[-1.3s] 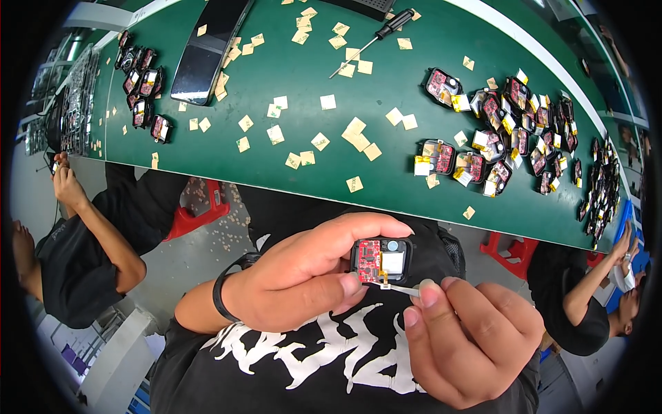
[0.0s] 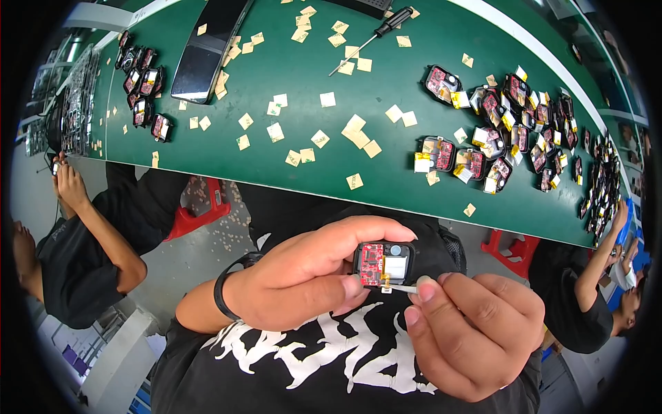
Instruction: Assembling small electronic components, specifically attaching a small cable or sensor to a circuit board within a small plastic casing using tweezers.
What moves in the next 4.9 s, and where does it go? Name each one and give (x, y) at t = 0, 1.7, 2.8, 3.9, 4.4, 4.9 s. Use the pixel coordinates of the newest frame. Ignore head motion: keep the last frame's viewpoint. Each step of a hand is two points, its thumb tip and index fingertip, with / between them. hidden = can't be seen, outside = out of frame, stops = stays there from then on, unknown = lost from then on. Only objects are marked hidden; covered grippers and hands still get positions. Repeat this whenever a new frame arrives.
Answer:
metal tweezers: (404, 289) (491, 164) (434, 172) hidden (472, 199) hidden
black casing with red circuit board: (383, 264) (287, 176) (160, 49) stops
black casing with red circuit board: (442, 84) (442, 84) (403, 151) (391, 166) (393, 178) (387, 174)
left hand: (358, 290)/(400, 236) (266, 185)/(288, 148) (371, 152)/(397, 102) (371, 173)/(380, 147) (371, 196)/(380, 167) (375, 188)/(377, 169)
right hand: (423, 310)/(421, 315) (471, 182)/(478, 140) (437, 133)/(440, 99) (427, 204)/(446, 196) (433, 196)/(440, 180) unknown

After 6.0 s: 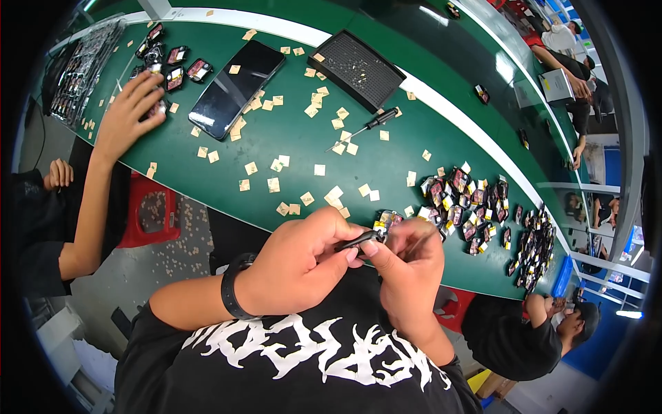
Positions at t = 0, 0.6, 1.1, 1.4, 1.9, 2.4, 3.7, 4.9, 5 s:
metal tweezers: (414, 246) (388, 242) (386, 268) (393, 294) (366, 279) (364, 288) (360, 289) stops
black casing with red circuit board: (360, 240) (342, 249) (345, 255) (348, 261) (349, 263) (351, 273) (343, 268) stops
small tan backing paper square: hidden hidden (386, 248) (380, 288) hidden hidden hidden hidden hidden
left hand: (345, 253)/(356, 235) (335, 257)/(348, 233) (325, 266)/(360, 229) (326, 270)/(363, 236) (322, 271)/(367, 240) (329, 288)/(369, 250) (327, 277)/(352, 251) (327, 290)/(353, 254) (327, 290)/(354, 255)
right hand: (369, 242)/(383, 236) (354, 254)/(361, 246) (385, 268)/(391, 250) (399, 276)/(405, 257) (393, 274)/(400, 255) (388, 278)/(392, 259) (393, 287)/(397, 267) (386, 287)/(390, 266) (386, 287)/(389, 267)

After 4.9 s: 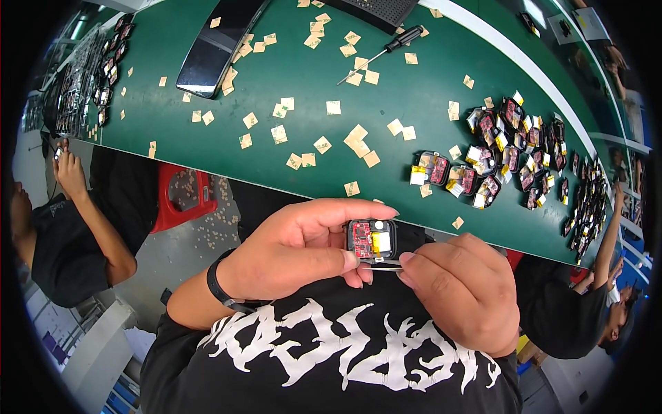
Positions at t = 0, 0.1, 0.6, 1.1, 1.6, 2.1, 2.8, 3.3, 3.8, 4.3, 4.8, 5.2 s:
metal tweezers: (387, 266) (388, 266) (389, 264) (387, 269) (387, 273) (385, 276) (385, 279) (384, 285) (389, 278) (433, 253) (373, 272) (357, 267)
black casing with red circuit board: (371, 239) (372, 239) (371, 242) (373, 246) (372, 251) (373, 256) (372, 259) (373, 264) (367, 259) (355, 244) (350, 247) (348, 249)
left hand: (351, 262)/(385, 213) (351, 262)/(386, 213) (351, 265)/(385, 217) (354, 270)/(389, 218) (354, 275)/(390, 224) (355, 280)/(391, 228) (357, 279)/(390, 232) (356, 286)/(389, 241) (346, 278)/(390, 236) (346, 255)/(375, 217) (321, 259)/(368, 213) (311, 258)/(365, 211)
right hand: (427, 257)/(432, 229) (427, 258)/(431, 231) (426, 262)/(429, 233) (424, 263)/(427, 235) (430, 265)/(432, 234) (426, 269)/(427, 240) (428, 273)/(428, 244) (426, 279)/(427, 249) (430, 288)/(428, 260) (438, 288)/(436, 263) (396, 288)/(390, 260) (383, 288)/(373, 259)

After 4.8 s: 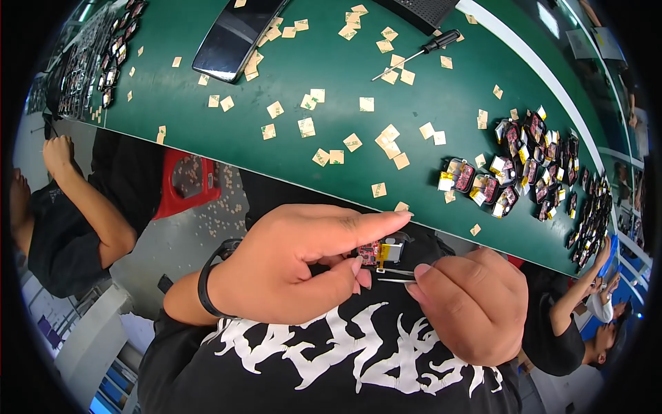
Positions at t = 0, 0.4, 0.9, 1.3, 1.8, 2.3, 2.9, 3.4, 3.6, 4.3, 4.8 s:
metal tweezers: (399, 276) (383, 271) (383, 272) (382, 272) (380, 274) (380, 278) (383, 277) (381, 282) (380, 279) (489, 200) outside
black casing with red circuit board: (380, 252) (377, 253) (378, 251) (378, 252) (380, 258) (385, 264) (383, 264) (385, 273) (387, 273) (162, 69) (156, 62)
left hand: (348, 262)/(401, 217) (337, 260)/(400, 216) (336, 262)/(399, 216) (335, 261)/(401, 216) (334, 267)/(402, 227) (341, 272)/(404, 239) (340, 276)/(401, 235) (339, 277)/(404, 246) (343, 277)/(406, 245) (159, 76)/(155, 56) outside
right hand: (420, 294)/(417, 266) (407, 292)/(401, 264) (406, 294)/(401, 266) (403, 302)/(395, 276) (403, 300)/(395, 274) (405, 308)/(398, 283) (408, 301)/(398, 278) (413, 304)/(404, 281) (420, 311)/(412, 280) (489, 214)/(493, 195) outside

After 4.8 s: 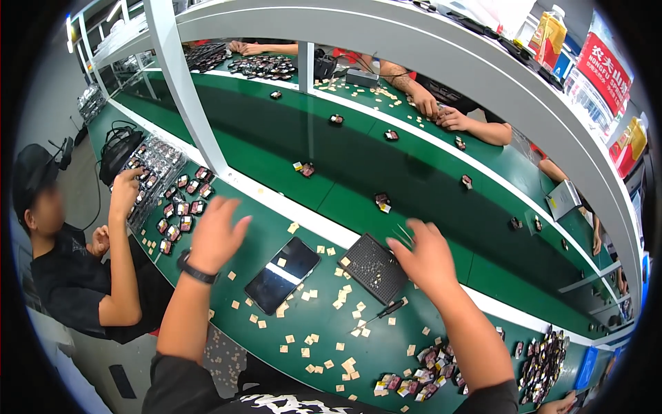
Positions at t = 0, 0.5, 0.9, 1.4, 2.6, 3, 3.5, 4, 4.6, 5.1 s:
metal tweezers: (405, 237) (407, 289) (405, 343) (397, 408) hidden outside (411, 413) (416, 397) outside outside
black casing with red circuit board: (215, 265) (212, 255) (210, 248) stops
black casing with red circuit board: (306, 169) (299, 162) (350, 308) (372, 384) (386, 411) (385, 410) (385, 403) (383, 401) (365, 403) (354, 406)
black casing with red circuit board: (383, 202) (386, 232) (372, 367) hidden (367, 363) stops
small tan backing paper square: hidden hidden hidden (373, 381) (407, 405) outside (413, 406) (399, 411) outside outside
left hand: (243, 219)/(237, 202) (301, 172)/(297, 163) (340, 310)/(347, 291) (366, 388)/(371, 370) (378, 413)/(395, 399) (380, 410)/(392, 401) (382, 406)/(392, 397) (373, 407)/(393, 396) (364, 407)/(383, 390) (344, 413)/(368, 391)
right hand: (394, 242)/(411, 225) (377, 241)/(388, 231) (368, 377)/(380, 358) (383, 408)/(391, 404) outside/(400, 405) outside/(399, 411) (391, 407)/(397, 401) (389, 398)/(397, 393) (373, 411)/(381, 403) outside/(362, 403)

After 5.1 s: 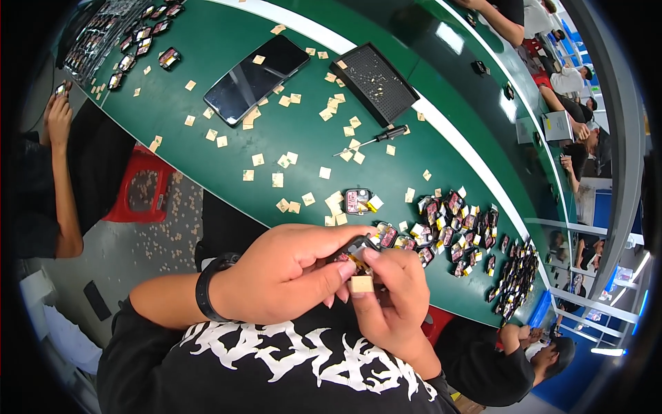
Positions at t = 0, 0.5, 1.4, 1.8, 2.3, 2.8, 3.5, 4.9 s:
metal tweezers: (379, 291) hidden hidden (349, 233) (361, 238) (372, 242) (358, 255) (376, 250)
black casing with red circuit board: (356, 255) (341, 253) (175, 86) (168, 82) stops
black casing with red circuit board: (357, 201) (357, 201) (364, 210) (327, 216) (325, 213) (330, 216) (342, 220) (330, 233)
small tan backing paper square: (361, 284) (390, 278) (345, 244) (327, 230) (370, 234) hidden hidden hidden
left hand: (340, 271)/(373, 232) (322, 269)/(357, 223) (178, 91)/(167, 91) (318, 229)/(338, 198) (321, 228)/(331, 214) (316, 217)/(333, 208) (321, 233)/(339, 210) (322, 241)/(331, 228)
right hand: (354, 283)/(365, 251) (363, 276)/(379, 241) (360, 223)/(379, 196) (326, 238)/(344, 201) (363, 237)/(371, 267) (364, 248)/(357, 241) (347, 243)/(352, 245) (349, 253)/(351, 246)

